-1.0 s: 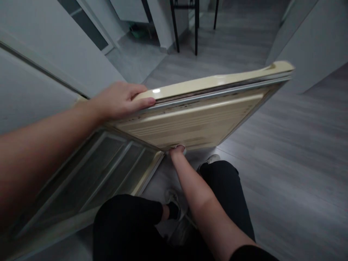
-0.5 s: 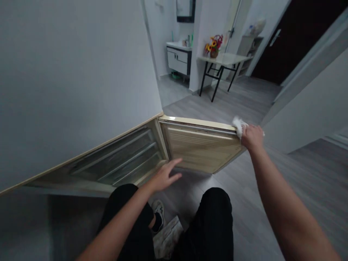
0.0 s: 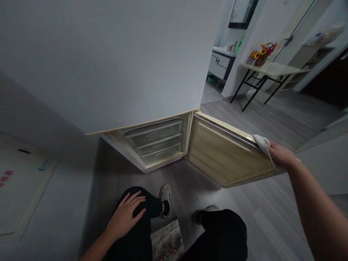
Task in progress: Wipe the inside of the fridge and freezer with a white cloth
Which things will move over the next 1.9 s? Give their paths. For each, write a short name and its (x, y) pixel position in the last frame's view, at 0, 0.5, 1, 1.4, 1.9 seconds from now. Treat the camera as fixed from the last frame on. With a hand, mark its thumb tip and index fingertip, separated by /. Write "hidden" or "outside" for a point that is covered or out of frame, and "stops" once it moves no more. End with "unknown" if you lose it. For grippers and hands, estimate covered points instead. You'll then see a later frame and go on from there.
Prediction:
white cloth: hidden (200, 171) (166, 213) (179, 226) (160, 216)
white freezer door with cream trim: (206, 163) (183, 179) (153, 167) (137, 158) (135, 158)
left hand: (143, 209)/(146, 202) (178, 233)/(178, 203) (134, 189)/(128, 178) (115, 163)/(116, 157) (134, 199)/(144, 183)

